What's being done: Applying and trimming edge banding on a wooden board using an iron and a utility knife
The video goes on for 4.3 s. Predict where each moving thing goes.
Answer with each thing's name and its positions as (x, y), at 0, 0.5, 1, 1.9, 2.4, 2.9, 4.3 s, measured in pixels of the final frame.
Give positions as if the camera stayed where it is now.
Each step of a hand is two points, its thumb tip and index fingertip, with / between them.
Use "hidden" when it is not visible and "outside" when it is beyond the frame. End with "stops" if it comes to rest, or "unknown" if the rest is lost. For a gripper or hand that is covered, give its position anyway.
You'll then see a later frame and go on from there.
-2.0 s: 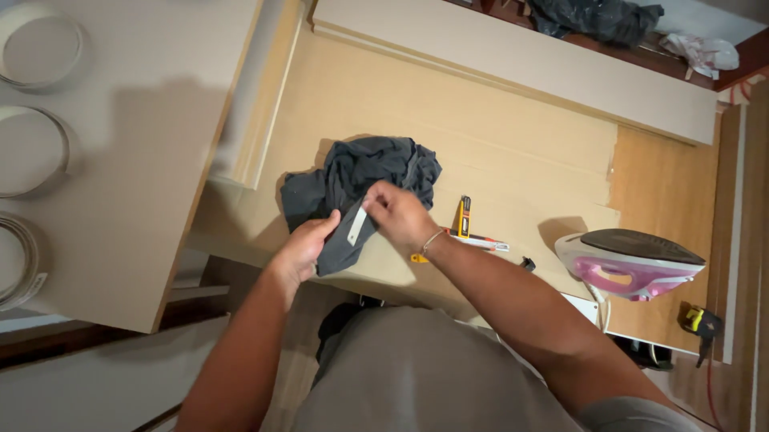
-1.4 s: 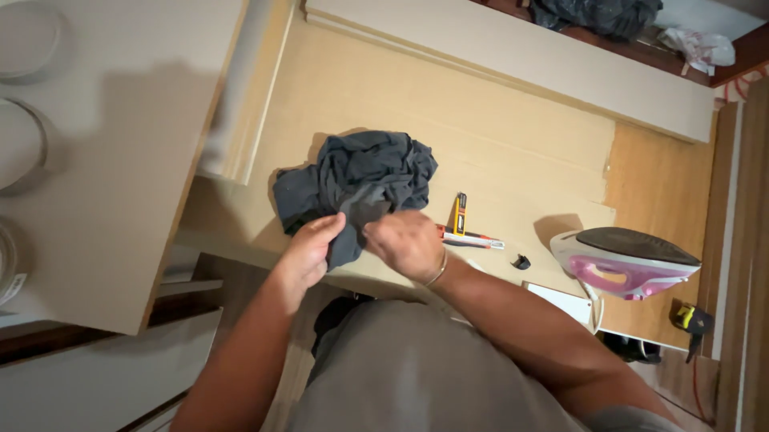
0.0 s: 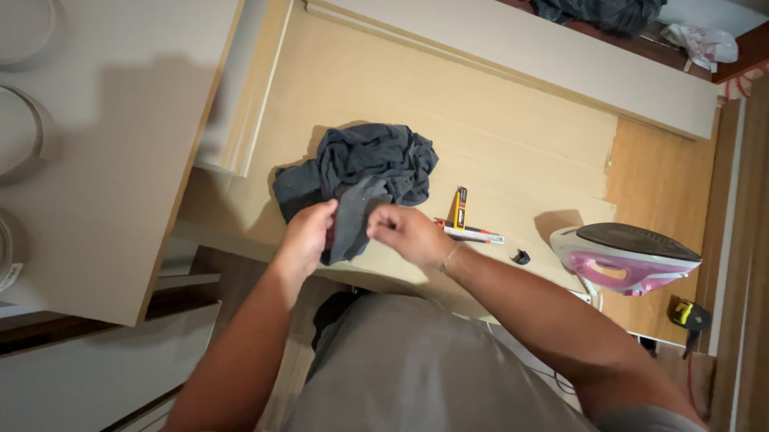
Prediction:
dark grey cloth: (356, 182) (356, 180) (358, 180) (368, 177) (367, 179) (367, 180) (376, 183)
long snap-off blade: (367, 223) (368, 212) (368, 205) hidden hidden hidden (496, 277)
left hand: (337, 205)/(346, 210) (360, 233)/(362, 224) (366, 218)/(364, 224) (393, 212)/(389, 204) (392, 214)/(390, 204) (386, 217)/(389, 210) (439, 260)/(445, 243)
right hand: (369, 231)/(369, 229) (362, 219)/(362, 217) (401, 245)/(401, 257) (409, 229)/(408, 246) (413, 220)/(412, 225) (400, 192)/(405, 206) (505, 285)/(501, 286)

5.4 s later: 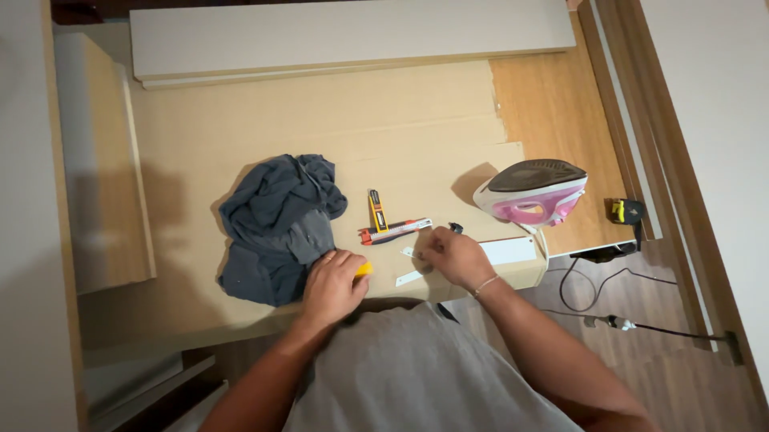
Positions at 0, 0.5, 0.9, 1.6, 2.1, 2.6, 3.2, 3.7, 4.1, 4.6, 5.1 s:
short blade piece: (411, 252) (421, 245) (431, 239) (406, 225) hidden hidden hidden hidden hidden hidden hidden
yellow blade case: (377, 210) (374, 203) (387, 213) (376, 238) (364, 239) (345, 244) (368, 258) (378, 259) (377, 259) (380, 262) (372, 266)
yellow case cap: (363, 270) (363, 270) (363, 270) hidden hidden (362, 264) (403, 226) (399, 241) stops
left hand: (368, 279)/(365, 263) (389, 215)/(367, 211) (398, 220)/(387, 212) (388, 244)/(375, 232) (378, 242)/(365, 233) (357, 247)/(351, 240) (364, 266)/(370, 269) (371, 268)/(378, 268) (368, 268)/(375, 266) (372, 269)/(377, 273) (371, 259)/(374, 265)
right hand: (422, 254)/(429, 247) (412, 256)/(415, 251) (435, 237)/(436, 237) (415, 227)/(416, 233) (401, 233)/(401, 236) (366, 270)/(366, 258) (402, 224)/(403, 236) (396, 237)/(404, 254) (391, 249)/(399, 266) (392, 254)/(398, 266) (389, 248)/(393, 261)

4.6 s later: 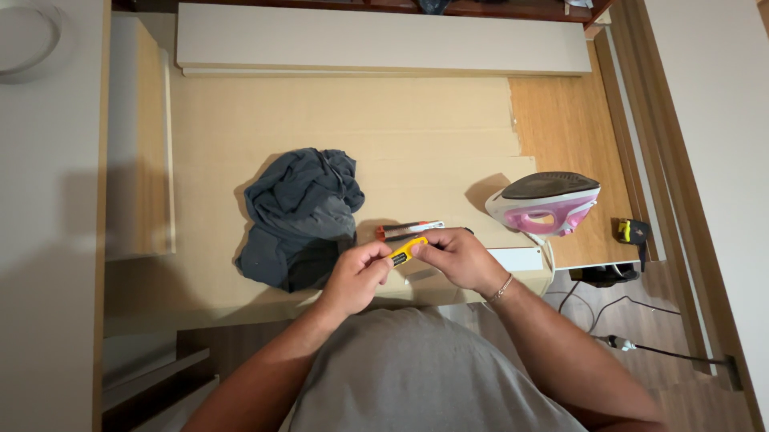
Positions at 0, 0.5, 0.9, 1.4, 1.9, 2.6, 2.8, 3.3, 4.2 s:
yellow blade case: (399, 256) (391, 259) (388, 257) (396, 257) (396, 256) (388, 253) (335, 219) (199, 131) (199, 132)
yellow case cap: (416, 245) (413, 240) (413, 237) (415, 244) (414, 242) (403, 247) (364, 214) (197, 118) (198, 109)
left hand: (389, 263)/(394, 267) (388, 254)/(391, 260) (390, 250)/(392, 256) (391, 255)/(395, 265) (392, 251)/(402, 254) (399, 248)/(391, 262) (359, 214)/(353, 233) (200, 143)/(188, 117) (418, 227)/(410, 222)
right hand: (411, 249)/(416, 261) (409, 242)/(412, 256) (412, 239)/(415, 252) (416, 249)/(417, 262) (412, 240)/(421, 269) (412, 257)/(406, 268) (421, 266)/(420, 273) (437, 293)/(446, 304) (465, 261)/(459, 246)

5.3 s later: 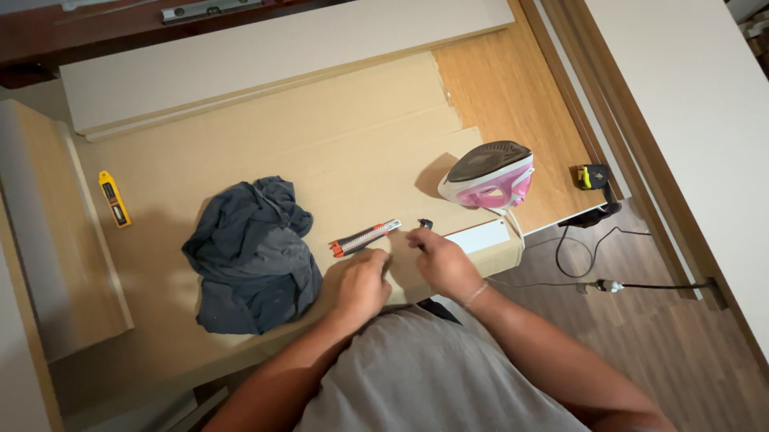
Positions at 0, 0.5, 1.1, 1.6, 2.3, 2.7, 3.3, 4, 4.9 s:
long snap-off blade: hidden (367, 277) (354, 257) (357, 255) (361, 264) (361, 265) (367, 265) (402, 238) (398, 256)
orange and black utility knife: (365, 238) (365, 238) (365, 238) (365, 238) (365, 238) (365, 238) (365, 238) (378, 230) (330, 247)
black blade slider: hidden (392, 254) (388, 255) (382, 274) (384, 280) (386, 280) hidden hidden hidden
left hand: (385, 281)/(385, 263) (363, 291)/(363, 282) (360, 265)/(356, 265) (365, 257)/(358, 255) (368, 266)/(363, 262) (369, 269)/(365, 263) (379, 271)/(374, 268) (375, 248)/(367, 238) (324, 241)/(326, 240)
right hand: (421, 254)/(408, 239) (411, 264)/(409, 248) (394, 262)/(394, 259) (387, 280)/(387, 281) (389, 287)/(386, 284) (390, 285)/(387, 284) (388, 277)/(386, 281) (416, 255)/(415, 258) (416, 270)/(415, 274)

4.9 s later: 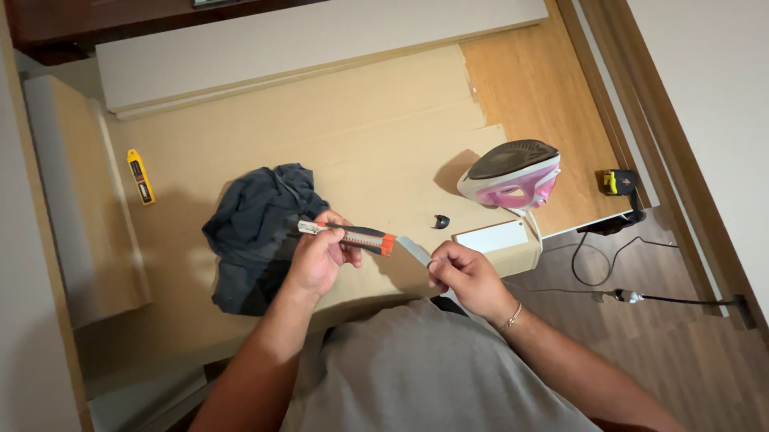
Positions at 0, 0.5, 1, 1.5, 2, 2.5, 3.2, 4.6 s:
long snap-off blade: (415, 251) (412, 260) (409, 268) hidden hidden hidden hidden hidden
orange and black utility knife: (347, 236) (350, 239) (359, 246) (366, 250) (362, 245) (361, 244) (361, 244) (371, 262)
black blade slider: hidden hidden hidden hidden (419, 260) (420, 247) (416, 249) (406, 280)
left hand: (342, 231)/(344, 230) (347, 236)/(346, 230) (358, 242)/(355, 238) (384, 253)/(384, 245) (376, 245)/(376, 242) (375, 243)/(374, 237) (378, 243)/(376, 240) (387, 263)/(389, 268)
right hand: (432, 265)/(431, 269) (432, 272)/(432, 276) (427, 274)/(425, 277) (413, 264)/(414, 266) (419, 264)/(409, 252) (427, 250)/(423, 245) (425, 248)/(421, 246) (410, 285)/(393, 278)

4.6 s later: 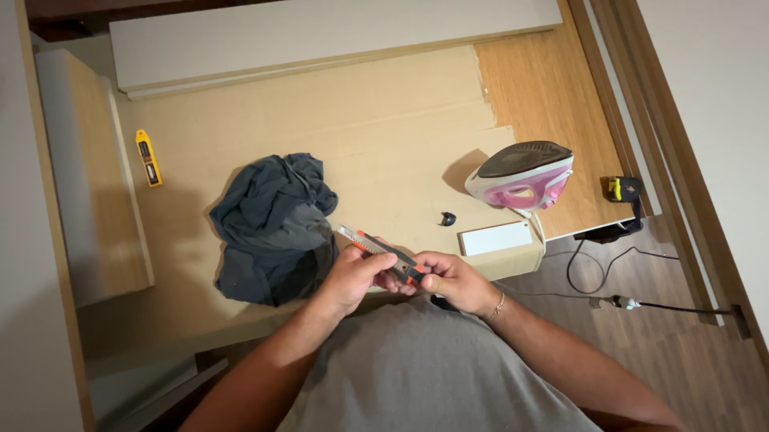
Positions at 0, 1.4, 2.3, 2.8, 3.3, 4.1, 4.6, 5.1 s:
orange and black utility knife: (381, 254) (394, 250) (346, 252) (335, 238) (354, 237) (353, 240) (351, 235) (356, 231)
black blade slider: (415, 274) (405, 264) (347, 251) (335, 236) (356, 236) (354, 240) (352, 233) hidden
black knife end cap: (447, 218) (447, 218) (446, 220) (401, 260) (393, 271) (392, 274) (406, 259) (408, 249)
left hand: (395, 257)/(396, 262) (354, 222)/(407, 252) (326, 225)/(356, 240) (309, 212)/(342, 225) (323, 208)/(357, 224) (321, 210)/(358, 228) (328, 206)/(349, 223) (366, 207)/(354, 218)
right hand: (419, 279)/(401, 271) (410, 270)/(404, 282) (437, 232)/(446, 218) (401, 266)/(406, 259) (390, 275)/(394, 271) (389, 279)/(392, 277) (398, 267)/(410, 260) (403, 253)/(413, 255)

